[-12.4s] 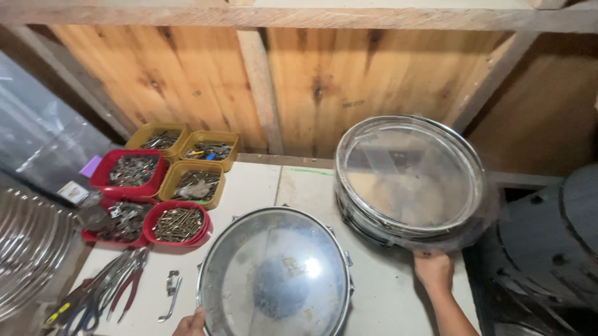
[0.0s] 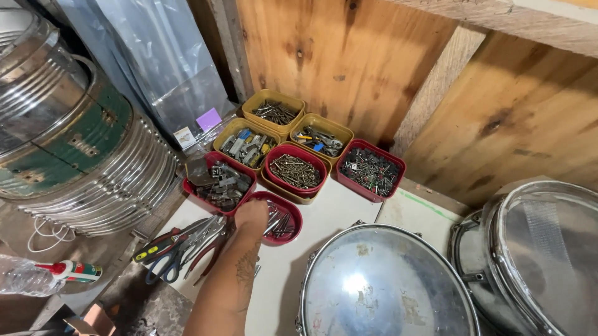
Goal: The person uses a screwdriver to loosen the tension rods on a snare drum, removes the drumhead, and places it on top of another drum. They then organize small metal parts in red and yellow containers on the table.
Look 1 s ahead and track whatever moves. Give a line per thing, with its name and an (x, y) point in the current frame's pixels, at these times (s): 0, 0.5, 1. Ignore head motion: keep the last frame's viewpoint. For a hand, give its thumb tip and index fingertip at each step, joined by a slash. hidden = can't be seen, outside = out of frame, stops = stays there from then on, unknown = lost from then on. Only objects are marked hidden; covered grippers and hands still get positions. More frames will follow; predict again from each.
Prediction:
left hand: (258, 212)/(261, 212) (258, 207)/(258, 206) (278, 213)/(276, 208)

